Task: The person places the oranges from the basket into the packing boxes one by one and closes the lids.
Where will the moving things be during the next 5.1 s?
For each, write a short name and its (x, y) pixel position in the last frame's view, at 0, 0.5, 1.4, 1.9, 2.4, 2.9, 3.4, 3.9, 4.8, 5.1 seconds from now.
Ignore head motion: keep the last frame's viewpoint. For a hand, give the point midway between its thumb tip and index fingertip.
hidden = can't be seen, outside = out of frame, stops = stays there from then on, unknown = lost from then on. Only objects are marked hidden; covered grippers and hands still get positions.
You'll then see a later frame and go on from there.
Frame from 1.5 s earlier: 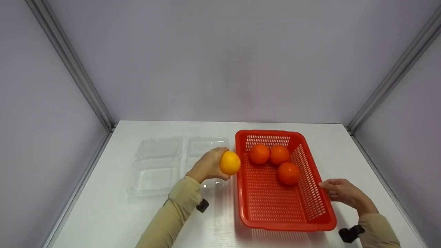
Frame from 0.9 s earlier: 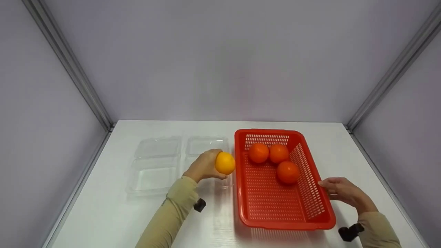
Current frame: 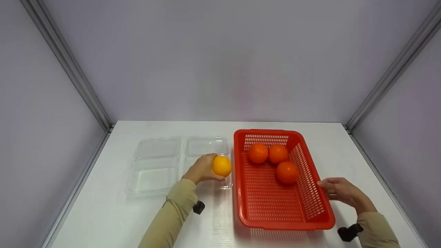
yellow orange: (221, 166) (221, 167) (219, 169) (219, 171) (218, 173) (218, 173) (219, 174) (219, 175) stops

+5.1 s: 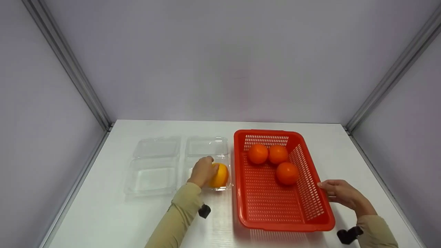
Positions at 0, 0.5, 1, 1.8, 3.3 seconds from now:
left hand: (216, 162) (221, 161) (226, 159) (235, 158) unknown

